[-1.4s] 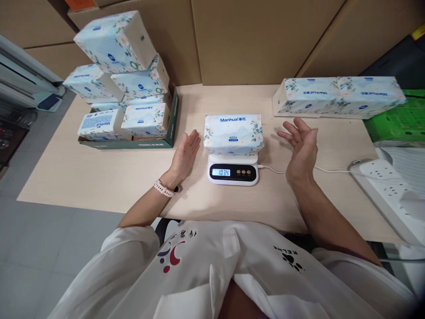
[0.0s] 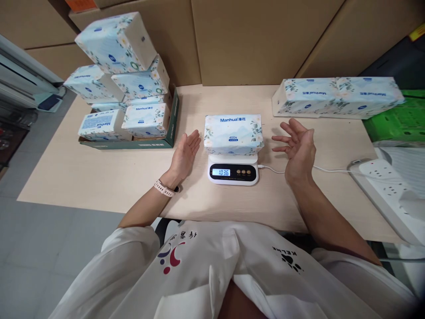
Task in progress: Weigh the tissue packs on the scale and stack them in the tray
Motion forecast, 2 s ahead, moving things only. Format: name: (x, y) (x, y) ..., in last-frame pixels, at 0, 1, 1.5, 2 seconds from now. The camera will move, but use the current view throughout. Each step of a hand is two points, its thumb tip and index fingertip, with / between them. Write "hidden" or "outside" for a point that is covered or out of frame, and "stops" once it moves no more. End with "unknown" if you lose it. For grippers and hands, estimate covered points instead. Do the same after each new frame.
right hand: (312, 127)/(286, 116) (312, 128)/(283, 120) (311, 127)/(283, 120) (308, 129)/(278, 120)

